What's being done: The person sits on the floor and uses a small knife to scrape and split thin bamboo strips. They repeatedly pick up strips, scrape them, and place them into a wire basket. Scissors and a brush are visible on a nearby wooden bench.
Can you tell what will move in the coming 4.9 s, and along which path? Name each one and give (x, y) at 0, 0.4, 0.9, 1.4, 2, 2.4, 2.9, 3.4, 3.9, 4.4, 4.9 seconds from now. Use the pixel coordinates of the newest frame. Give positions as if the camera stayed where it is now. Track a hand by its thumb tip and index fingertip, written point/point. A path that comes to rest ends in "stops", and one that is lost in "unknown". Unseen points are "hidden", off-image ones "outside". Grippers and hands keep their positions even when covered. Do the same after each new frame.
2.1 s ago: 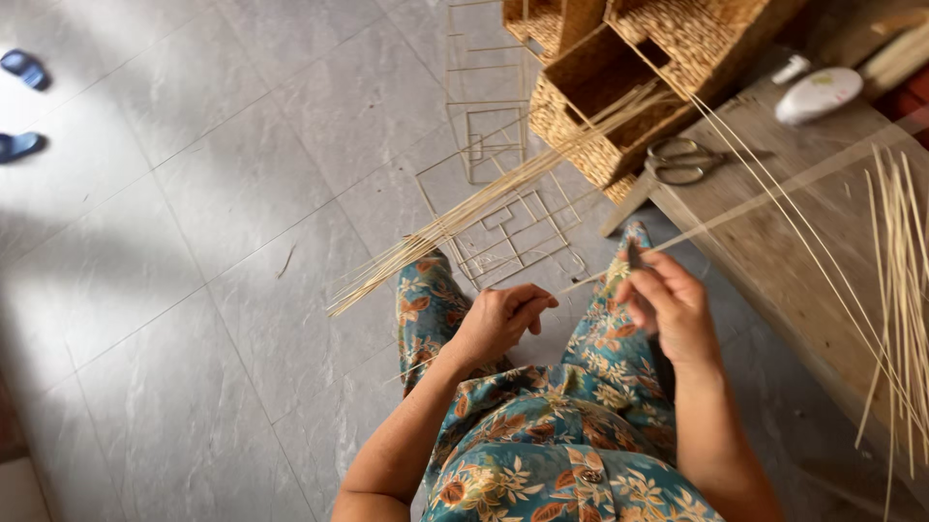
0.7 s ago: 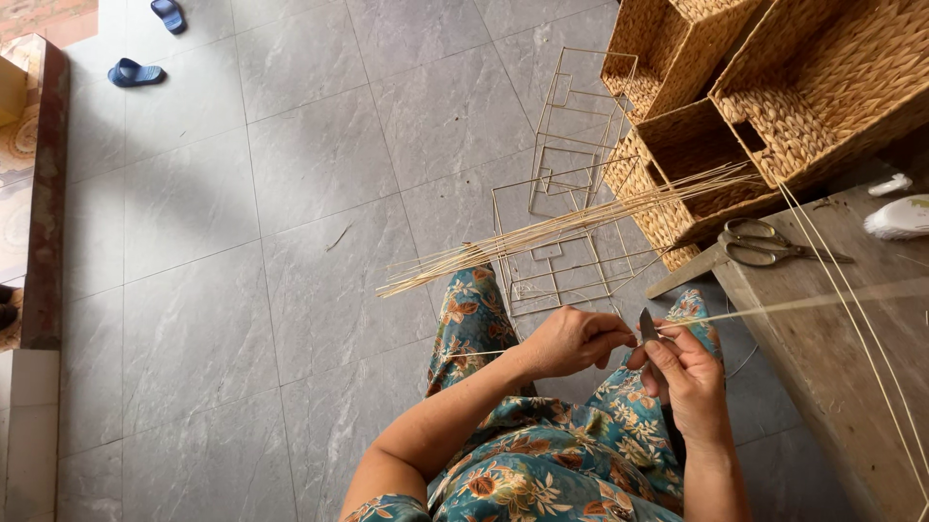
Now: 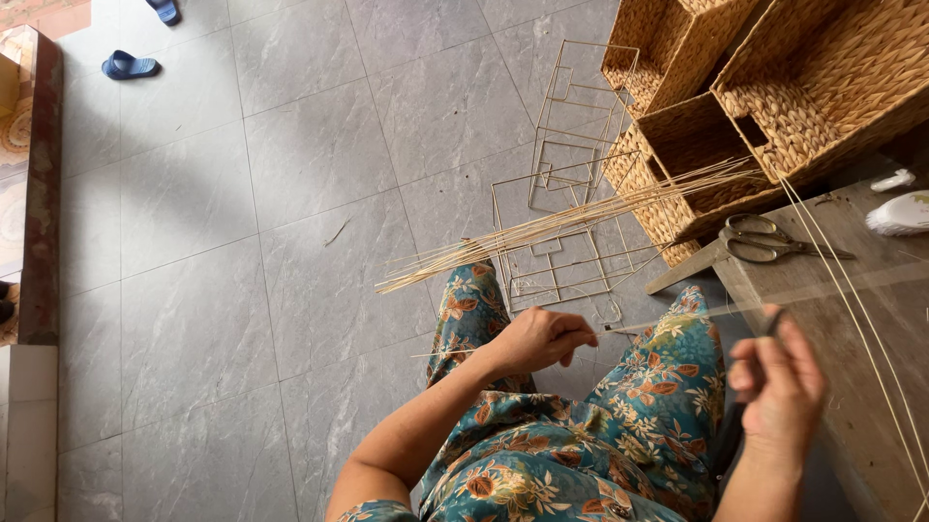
small knife with dark handle: (746, 384) (704, 380) (696, 378) (714, 383) (662, 377) (747, 385) (711, 379) (672, 382) (730, 384) (685, 378) (704, 375)
thin bamboo strip: (675, 319) (698, 320) (703, 321) (712, 311) (707, 312) (690, 332) (708, 323) (705, 317) (698, 323) (705, 319) (684, 314)
left hand: (589, 335)/(593, 343) (606, 334)/(610, 337) (606, 337)/(611, 343) (613, 330)/(617, 337) (617, 329)/(617, 333) (589, 335)/(596, 343) (611, 328)/(612, 334) (613, 331)/(610, 335) (603, 331)/(604, 335) (608, 332)/(606, 337) (560, 317)/(563, 323)
right hand: (762, 338)/(765, 312) (701, 335)/(694, 317) (697, 333)/(689, 320) (718, 338)/(720, 312) (654, 336)/(646, 325) (770, 331)/(769, 319) (712, 332)/(705, 316) (668, 333)/(661, 321) (742, 336)/(743, 313) (684, 330)/(676, 319) (707, 332)/(705, 304)

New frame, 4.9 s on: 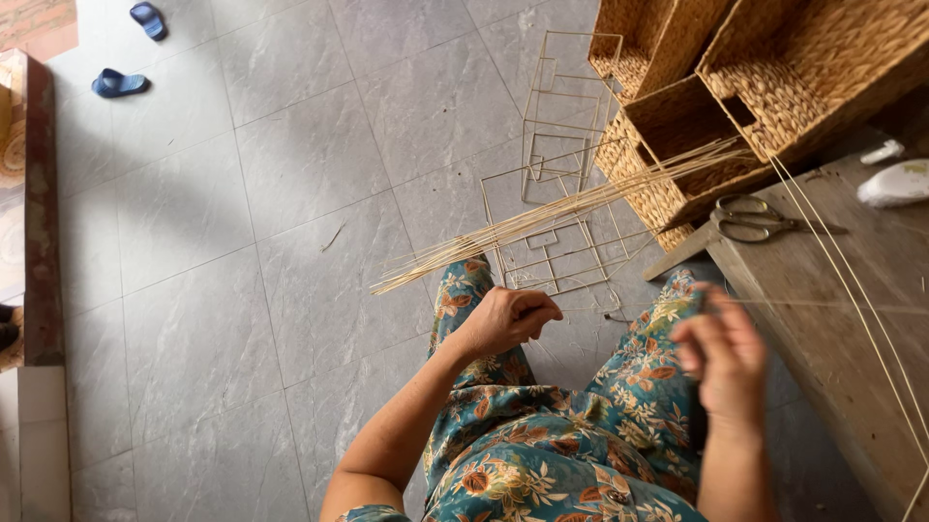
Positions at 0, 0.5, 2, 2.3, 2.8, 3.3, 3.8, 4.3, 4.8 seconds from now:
small knife with dark handle: (700, 362) (710, 348) outside outside (797, 410) (748, 405) (736, 400) (680, 348) (671, 341)
thin bamboo strip: (668, 302) (794, 291) outside (914, 327) (914, 327) (914, 327) (914, 327) hidden hidden
thin bamboo strip: hidden hidden hidden hidden hidden (562, 201) (583, 193) (654, 276) (683, 278)
left hand: (553, 312)/(557, 317) (540, 303)/(547, 308) (558, 316)/(564, 308) (535, 243)/(540, 237) (529, 199)/(525, 196) (527, 189)/(523, 191) (529, 201)/(529, 200) (562, 294)/(563, 294) (582, 307)/(588, 307)
right hand: (701, 319)/(698, 292) (711, 314)/(702, 309) (896, 387)/(902, 398) outside (787, 367)/(775, 355) (739, 361)/(728, 349) (737, 355)/(719, 340) (667, 303)/(661, 269) (655, 299)/(643, 288)

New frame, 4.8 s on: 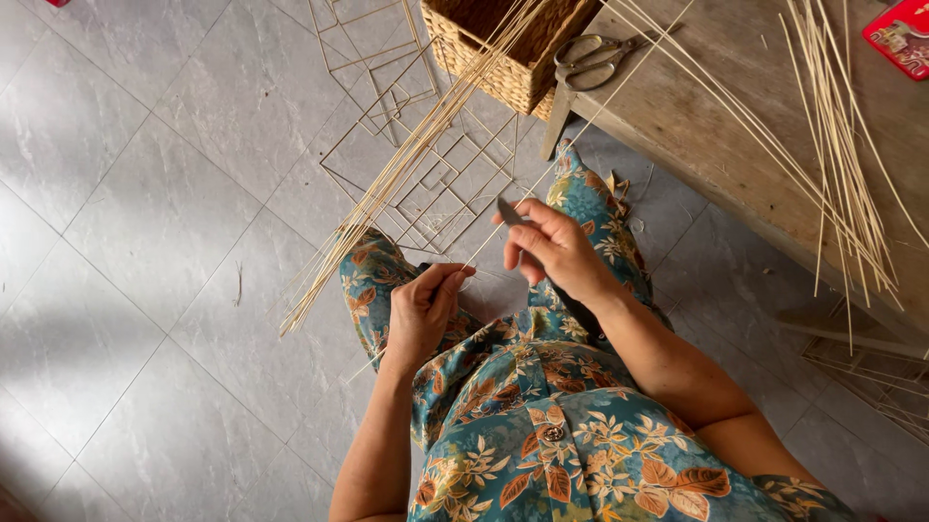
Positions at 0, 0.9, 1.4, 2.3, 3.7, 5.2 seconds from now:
small knife with dark handle: (547, 261) (648, 225) (583, 246) (573, 269) (556, 273) (652, 225)
thin bamboo strip: (527, 194) (525, 205) (529, 215) (522, 211) (541, 209) (571, 201)
left hand: (459, 275)/(467, 270) (406, 283)/(417, 278) (463, 279)/(472, 276) (467, 268)/(477, 265) (489, 264)/(493, 258) (434, 288)/(438, 284)
right hand: (513, 231)/(497, 226) (630, 178)/(618, 154) (552, 209)/(539, 207) (537, 243)/(515, 218) (517, 250)/(500, 241) (650, 165)/(639, 154)

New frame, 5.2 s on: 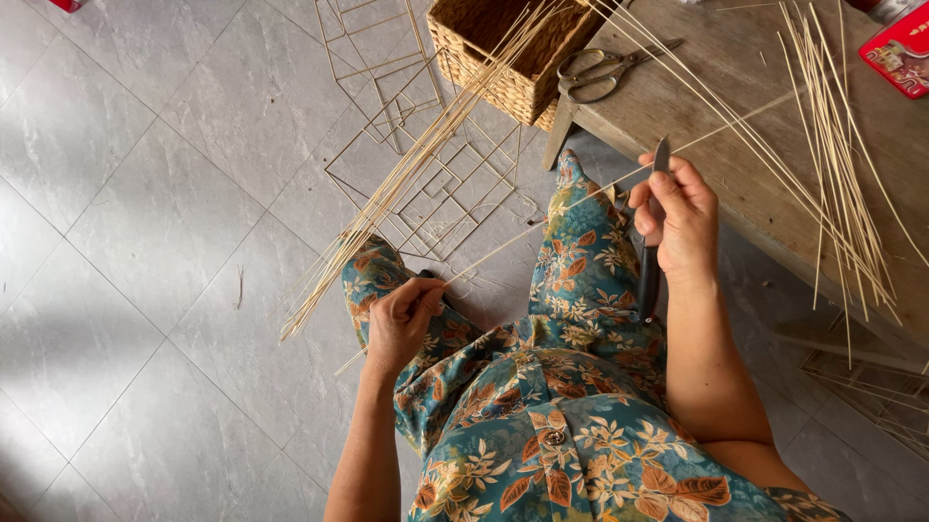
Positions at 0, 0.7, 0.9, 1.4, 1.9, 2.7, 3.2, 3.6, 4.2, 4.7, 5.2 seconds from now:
small knife with dark handle: (653, 229) (601, 249) (638, 236) (549, 278) (641, 234) (624, 245) (543, 278) (592, 256) (553, 284) (648, 234) (549, 282)
thin bamboo strip: (573, 204) (570, 198) (574, 204) (556, 188) (572, 203) (601, 184) (555, 175) (597, 170) (578, 165) (653, 162) (614, 156)
left hand: (437, 289)/(441, 285) (465, 282)/(469, 274) (443, 289)/(448, 283) (486, 264)/(489, 259) (440, 286)/(446, 280) (449, 287)/(457, 282) (482, 258)/(486, 251) (460, 282)/(466, 275) (490, 263)/(495, 256) (449, 285)/(457, 282) (490, 262)/(493, 256)
right hand: (652, 169)/(641, 158) (579, 207)/(565, 202) (630, 178)/(619, 167) (517, 252)/(501, 241) (634, 176)/(628, 155) (610, 192)/(597, 187) (510, 258)/(490, 239) (568, 213)/(554, 202) (516, 258)/(496, 242) (643, 179)/(633, 165) (516, 255)/(499, 239)

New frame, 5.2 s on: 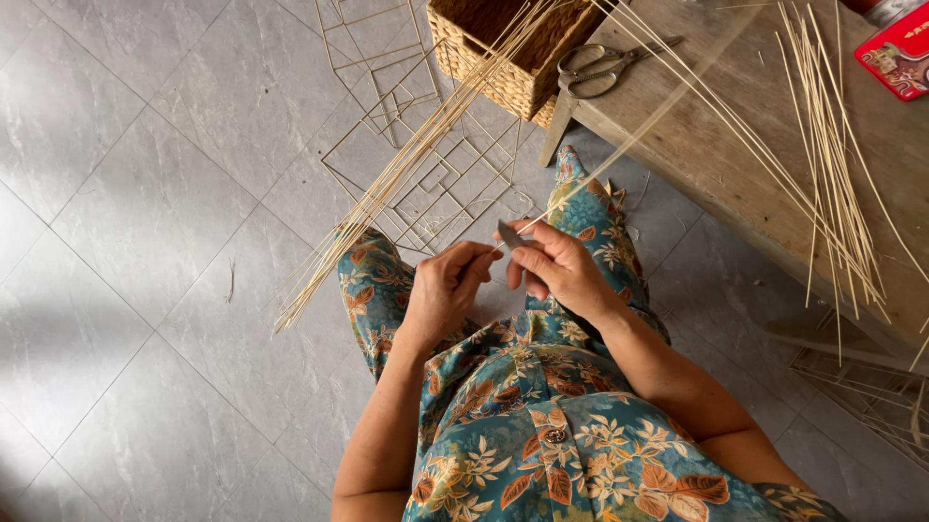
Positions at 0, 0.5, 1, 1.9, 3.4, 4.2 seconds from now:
small knife with dark handle: (549, 278) (633, 236) (543, 273) (543, 275) (628, 224) (605, 239)
thin bamboo strip: (617, 154) (635, 162) (596, 143) (612, 122) (613, 159) (535, 173)
left hand: (490, 257)/(494, 251) (448, 282)/(457, 280) (490, 255)/(495, 246) (481, 258)/(490, 247) (346, 299)/(343, 282) (479, 230)/(489, 219)
right hand: (517, 250)/(500, 234) (623, 183)/(611, 175) (503, 257)/(493, 237) (501, 260)/(485, 232) (620, 170)/(609, 152) (572, 207)/(594, 131)

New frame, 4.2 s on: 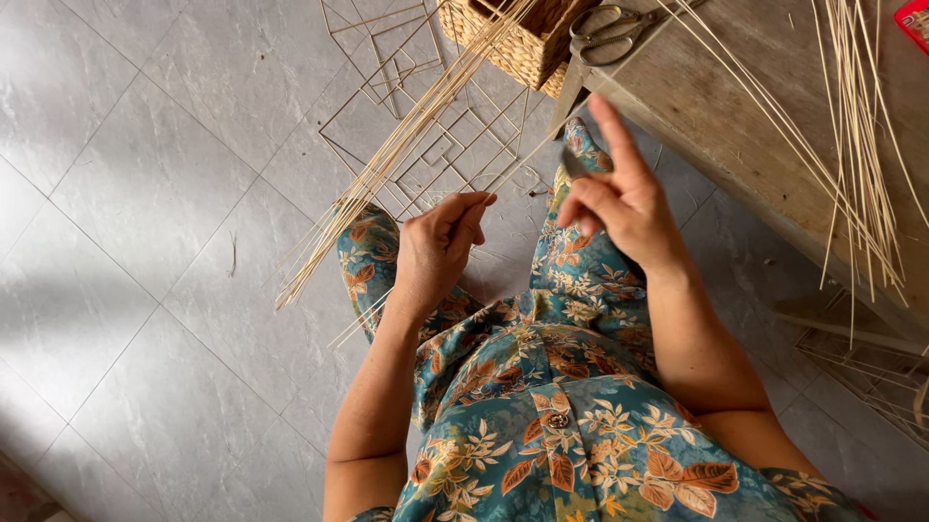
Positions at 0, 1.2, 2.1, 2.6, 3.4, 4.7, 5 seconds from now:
small knife with dark handle: (610, 218) (811, 193) (839, 193) (675, 256) (586, 250) stops
thin bamboo strip: (537, 148) (775, 136) (735, 57) (742, 88) (742, 88) hidden hidden
left hand: (479, 209)/(489, 197) (445, 182)/(450, 173) (354, 146)/(353, 142) (371, 154)/(369, 154) (361, 144)/(359, 141) (364, 151)/(372, 146) (375, 157)/(385, 151)
right hand: (576, 184)/(600, 103) (762, 151)/(761, 153) (808, 161)/(819, 148) (659, 208)/(644, 203) (584, 200)/(566, 199) (577, 203)/(561, 197) (575, 202)/(558, 198)

